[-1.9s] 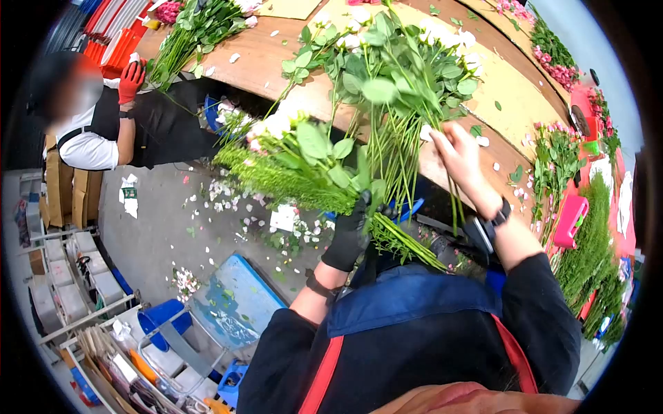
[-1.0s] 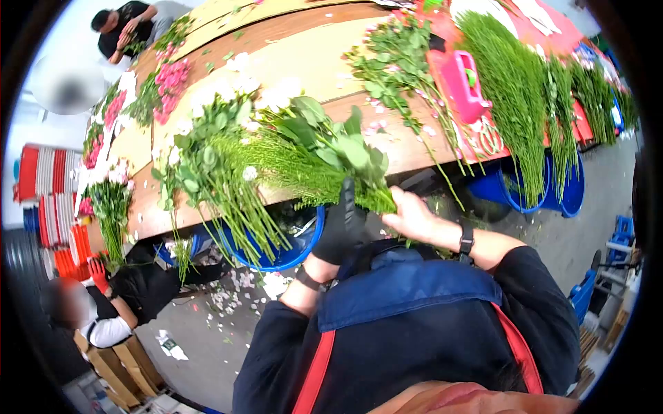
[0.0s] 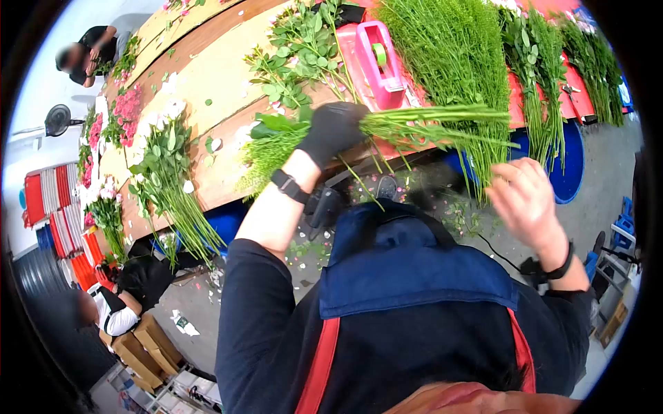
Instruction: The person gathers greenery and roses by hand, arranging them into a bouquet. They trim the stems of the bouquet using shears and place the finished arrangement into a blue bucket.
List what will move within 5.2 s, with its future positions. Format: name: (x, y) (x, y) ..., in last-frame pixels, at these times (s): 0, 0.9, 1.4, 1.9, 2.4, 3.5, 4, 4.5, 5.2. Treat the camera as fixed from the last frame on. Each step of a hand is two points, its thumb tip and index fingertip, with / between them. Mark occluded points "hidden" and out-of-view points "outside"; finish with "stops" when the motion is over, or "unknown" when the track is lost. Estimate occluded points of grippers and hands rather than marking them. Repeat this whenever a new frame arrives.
bouquet of white roses and feathery greenery: (331, 135) (368, 138) (346, 115) (389, 148) (370, 137) (542, 72) stops
left hand: (366, 127)/(363, 118) (406, 146)/(393, 128) (374, 102)/(361, 94) (402, 159)/(386, 165) (424, 145)/(415, 126) (443, 163)/(442, 152) (485, 150)/(489, 149) (462, 125)/(464, 125) (466, 103)/(470, 103)
right hand: (496, 190)/(497, 169) (407, 111)/(407, 92) (385, 115)/(383, 126) (429, 158)/(426, 143) (448, 177)/(439, 170) (493, 139)/(497, 139) (477, 159)/(494, 142) (496, 118)/(501, 115) (503, 113)/(509, 108)

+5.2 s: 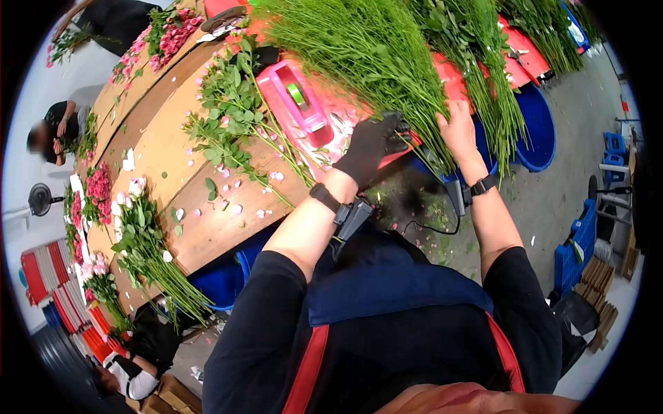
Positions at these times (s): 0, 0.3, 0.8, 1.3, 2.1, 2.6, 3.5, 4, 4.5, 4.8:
bouquet of greenery with pink and white roses: (394, 67) (397, 41) (356, 79) (225, 195) (175, 237) (171, 236) (190, 227) (183, 223) (189, 220) (189, 230)
pink spray rose stem: hidden hidden hidden (245, 99) (245, 99) (238, 101) (225, 164) (220, 137) (207, 156) (196, 215)
left hand: (393, 117)/(399, 114) (400, 136)/(394, 154) (369, 101)/(376, 82) (234, 204)/(247, 184) (184, 240)/(199, 233) (182, 241)/(195, 232) (198, 225)/(209, 220) (191, 222)/(203, 214) (196, 219)/(206, 208) (203, 240)/(210, 221)
right hand: (441, 111)/(447, 104) (471, 96)/(473, 90) (439, 175)/(434, 185) (347, 238)/(344, 231) (230, 182)/(237, 177) (246, 138)/(254, 128) (262, 201)/(263, 191) (253, 177)/(254, 171) (239, 191)/(241, 188) (234, 233)/(234, 228)

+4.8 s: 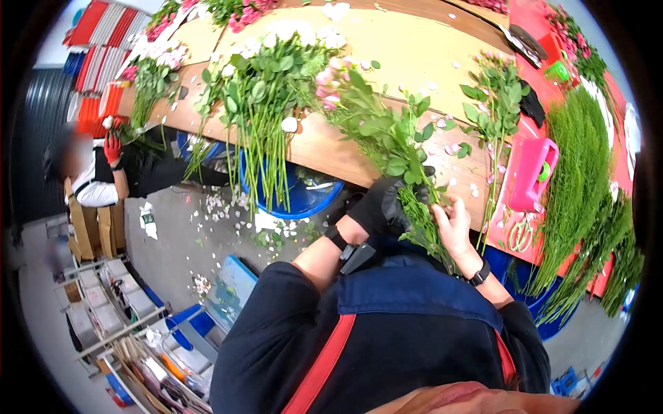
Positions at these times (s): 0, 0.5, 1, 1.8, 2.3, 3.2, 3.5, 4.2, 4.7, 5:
bouquet of greenery with pink and white roses: (388, 150) (291, 163) (190, 208) (184, 187) (199, 191) (223, 181) (216, 175) (190, 203) (183, 201) (194, 187)
pink spray rose stem: (383, 135) (293, 142) (192, 191) (198, 168) (210, 169) hidden hidden hidden hidden hidden
white rose stem: hidden hidden (224, 114) (212, 110) (270, 98) (240, 154) (226, 137) (178, 189) (171, 188) (186, 175)
left hand: (417, 185)/(430, 174) (322, 197)/(333, 178) (211, 205)/(220, 197) (204, 196)/(212, 186) (222, 196)/(230, 187) (245, 190)/(256, 189) (246, 187)/(257, 184) (216, 206)/(221, 206) (208, 203)/(213, 208) (221, 193)/(226, 200)
right hand: (435, 205)/(436, 200) (347, 219)/(347, 209) (230, 135)/(243, 131) (223, 137)/(233, 133) (293, 133)/(296, 139) (293, 196)/(295, 200) (274, 188)/(276, 191) (249, 140)/(259, 140) (240, 124)/(250, 115) (245, 144)/(265, 132)

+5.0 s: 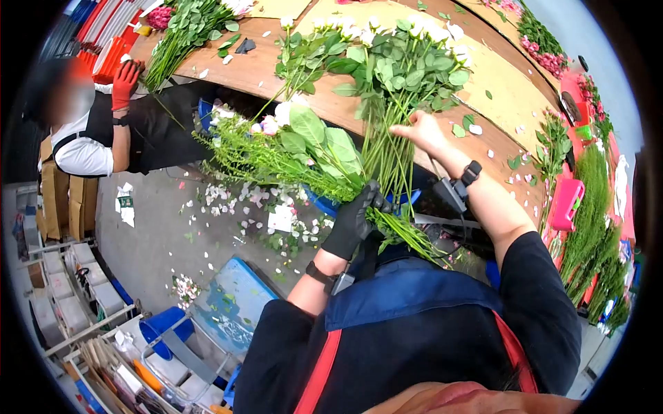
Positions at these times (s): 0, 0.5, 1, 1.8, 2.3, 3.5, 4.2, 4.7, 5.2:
bouquet of greenery with pink and white roses: (311, 166) (335, 158) (393, 136) (512, 203) (559, 230) (557, 203) (557, 227) (574, 236) (573, 240)
white rose stem: (323, 145) (347, 138) (402, 104) (530, 188) hidden hidden hidden hidden hidden
white rose stem: (399, 88) (435, 73) (495, 122) (584, 213) (576, 223) hidden hidden hidden hidden
left hand: (367, 183)/(374, 193) (386, 177)/(389, 182) (435, 173)/(447, 171) (527, 226)/(529, 225) (564, 255)/(564, 256) (564, 227)/(565, 223) (566, 249)/(563, 238) (573, 248)/(568, 240) (581, 258)/(577, 247)
right hand: (393, 129)/(412, 123) (463, 109)/(461, 113) (504, 214)/(493, 210) (562, 260)/(559, 262) (563, 274)/(563, 270) (569, 244)/(574, 230) (592, 246)/(592, 243) (575, 252)/(573, 249) (580, 247)/(581, 239)

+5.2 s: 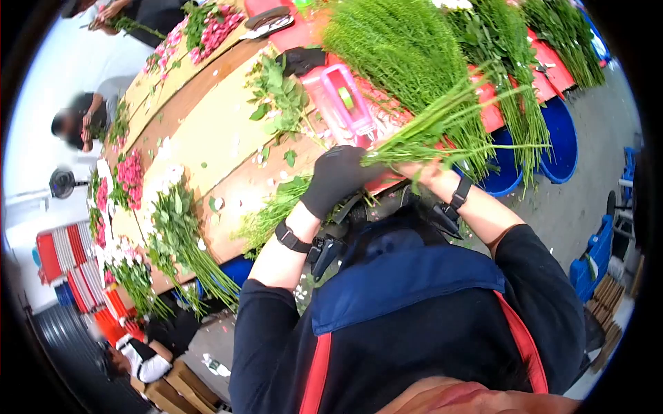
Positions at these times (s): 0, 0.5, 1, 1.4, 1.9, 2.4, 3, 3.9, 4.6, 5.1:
bouquet of greenery with pink and white roses: (347, 171) (326, 174) (353, 213) (334, 185) (438, 127) (523, 47) (520, 41) (506, 211) (486, 265) (524, 262)
left hand: (383, 173)/(366, 165) (373, 164)/(356, 157) (366, 214)/(369, 214) (373, 195)/(361, 176) (477, 212)/(500, 198) (535, 56)/(534, 58) (527, 60)/(530, 55) (504, 249)/(508, 230) (498, 271)/(492, 254) (528, 252)/(525, 240)
right hand: (404, 129)/(389, 124) (371, 145)/(366, 156) (381, 192)/(374, 177) (387, 221)/(380, 216) (497, 198)/(505, 182) (560, 98)/(557, 97) (538, 76)/(542, 70) (519, 264)/(543, 223) (533, 246)/(533, 235) (556, 90)/(555, 67)

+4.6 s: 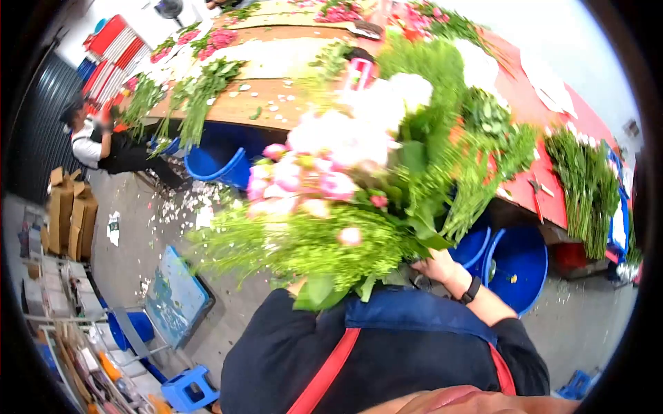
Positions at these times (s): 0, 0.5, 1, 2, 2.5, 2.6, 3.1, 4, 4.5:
bouquet of greenery with pink and white roses: (347, 212) (386, 253) (377, 274) (391, 264) (397, 264) stops
red-handled pruning shears: (537, 191) (537, 188) (531, 232) (466, 278) (466, 294) (466, 281) (467, 271) stops
left hand: (354, 229)/(361, 215) (399, 256)/(404, 245) (402, 264)/(390, 257) (411, 262)/(406, 247) (416, 265)/(408, 254) (417, 264)/(409, 255) (417, 262)/(414, 254) (411, 260)/(409, 252) (415, 260)/(416, 254)
right hand: (409, 260)/(412, 232) (536, 200)/(546, 181) (530, 236)/(528, 229) (470, 276)/(466, 274) (472, 290)/(465, 284) (471, 278)/(465, 268) (471, 275)/(466, 267) (473, 270)/(468, 260) (471, 271)/(469, 255)

